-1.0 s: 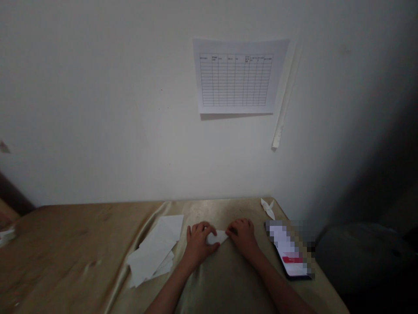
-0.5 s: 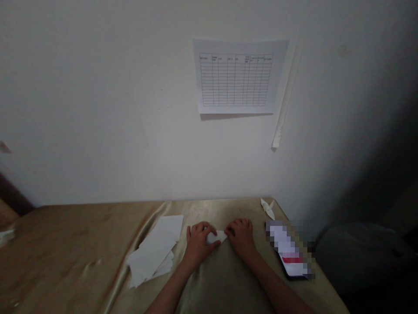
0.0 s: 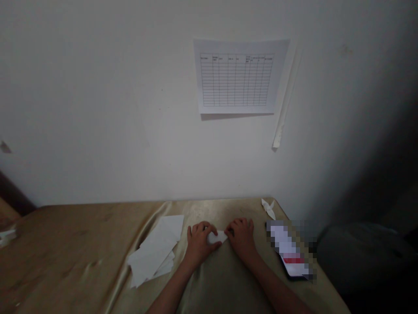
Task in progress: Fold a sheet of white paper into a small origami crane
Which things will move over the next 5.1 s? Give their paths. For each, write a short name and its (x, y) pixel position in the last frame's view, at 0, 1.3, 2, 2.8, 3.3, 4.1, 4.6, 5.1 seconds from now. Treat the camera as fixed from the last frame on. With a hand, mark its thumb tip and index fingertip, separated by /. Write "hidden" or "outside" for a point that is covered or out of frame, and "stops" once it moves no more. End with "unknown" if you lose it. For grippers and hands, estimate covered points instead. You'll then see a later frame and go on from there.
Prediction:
right hand: (228, 230)/(227, 231) (227, 231)/(227, 232) (227, 231)/(227, 231) (227, 231)/(227, 231) (224, 239)/(227, 230) (237, 230)/(232, 222) (235, 228)/(232, 226) (232, 234)/(231, 227)

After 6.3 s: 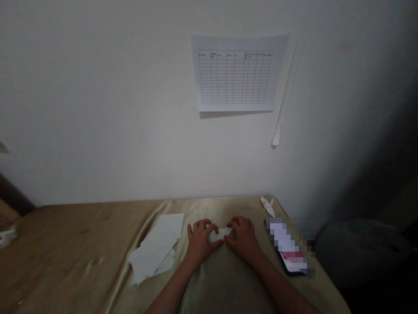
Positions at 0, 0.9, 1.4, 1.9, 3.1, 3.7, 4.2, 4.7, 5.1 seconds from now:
right hand: (228, 236)/(228, 227) (237, 228)/(231, 226) (234, 228)/(231, 225) (226, 240)/(228, 227) (233, 229)/(228, 230) (234, 231)/(228, 230) (232, 231)/(228, 230) (232, 230)/(231, 228) (234, 227)/(232, 227)

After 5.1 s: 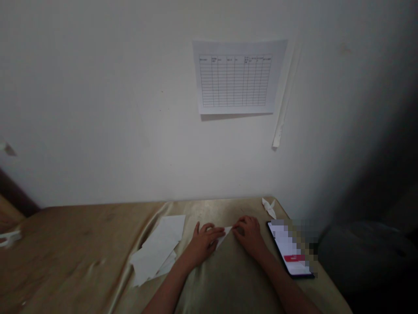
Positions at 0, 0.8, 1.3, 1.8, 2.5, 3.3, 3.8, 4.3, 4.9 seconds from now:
left hand: (215, 244)/(226, 235) (213, 238)/(218, 227) (212, 237)/(217, 227) (213, 236)/(217, 228) (216, 240)/(216, 229) (220, 247)/(219, 233) (221, 247)/(219, 234) (221, 247)/(219, 233) (221, 247)/(223, 235)
right hand: (235, 229)/(233, 229) (236, 229)/(234, 229) (223, 248)/(220, 236) (231, 242)/(226, 239) (232, 233)/(227, 233) (228, 231)/(227, 232) stops

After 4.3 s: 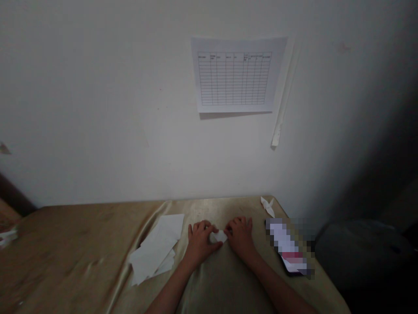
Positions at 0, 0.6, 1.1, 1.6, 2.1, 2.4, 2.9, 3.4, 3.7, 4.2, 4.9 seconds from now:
right hand: (227, 229)/(227, 230) (227, 228)/(227, 229) (227, 228)/(227, 229) (227, 228)/(227, 227) (226, 228)/(226, 228) (227, 237)/(227, 231) (229, 235)/(230, 230) (237, 229)/(233, 227) (237, 227)/(233, 228) (234, 227)/(232, 226) (226, 239)/(228, 229)

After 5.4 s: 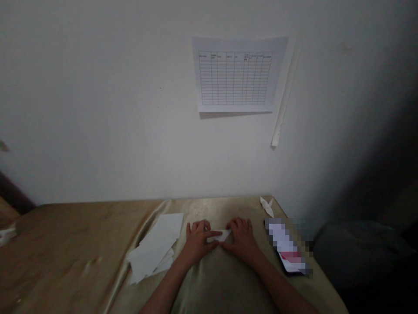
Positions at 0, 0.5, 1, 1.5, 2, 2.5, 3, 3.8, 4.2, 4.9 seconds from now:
small folded white paper: (221, 236) (221, 236) (222, 236) (220, 235) (220, 236) (220, 235) (219, 236) (220, 225) (221, 229) (221, 230)
left hand: (217, 244)/(221, 232) (217, 243)/(221, 232) (216, 242)/(221, 234) (214, 239)/(218, 230) (212, 237)/(214, 232) (217, 245)/(214, 231) (213, 242)/(215, 230) (214, 233)/(214, 229) (218, 234)/(220, 230) (220, 239)/(220, 232)
right hand: (221, 243)/(227, 230) (225, 239)/(227, 230) (234, 228)/(232, 226) (235, 229)/(229, 227) (230, 233)/(229, 230) (224, 243)/(226, 229) (225, 241)/(224, 231) (229, 226)/(229, 227) (223, 232)/(222, 233) (224, 233)/(224, 230)

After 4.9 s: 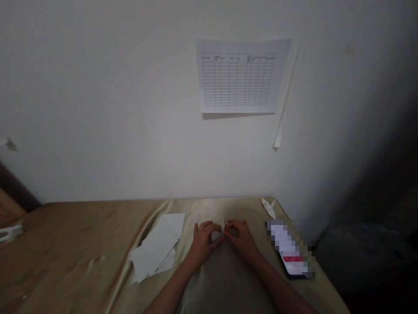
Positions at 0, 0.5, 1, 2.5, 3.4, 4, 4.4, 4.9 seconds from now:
right hand: (225, 233)/(225, 231) (226, 234)/(225, 221) (227, 234)/(223, 222) (227, 240)/(222, 235) (230, 236)/(226, 232) stops

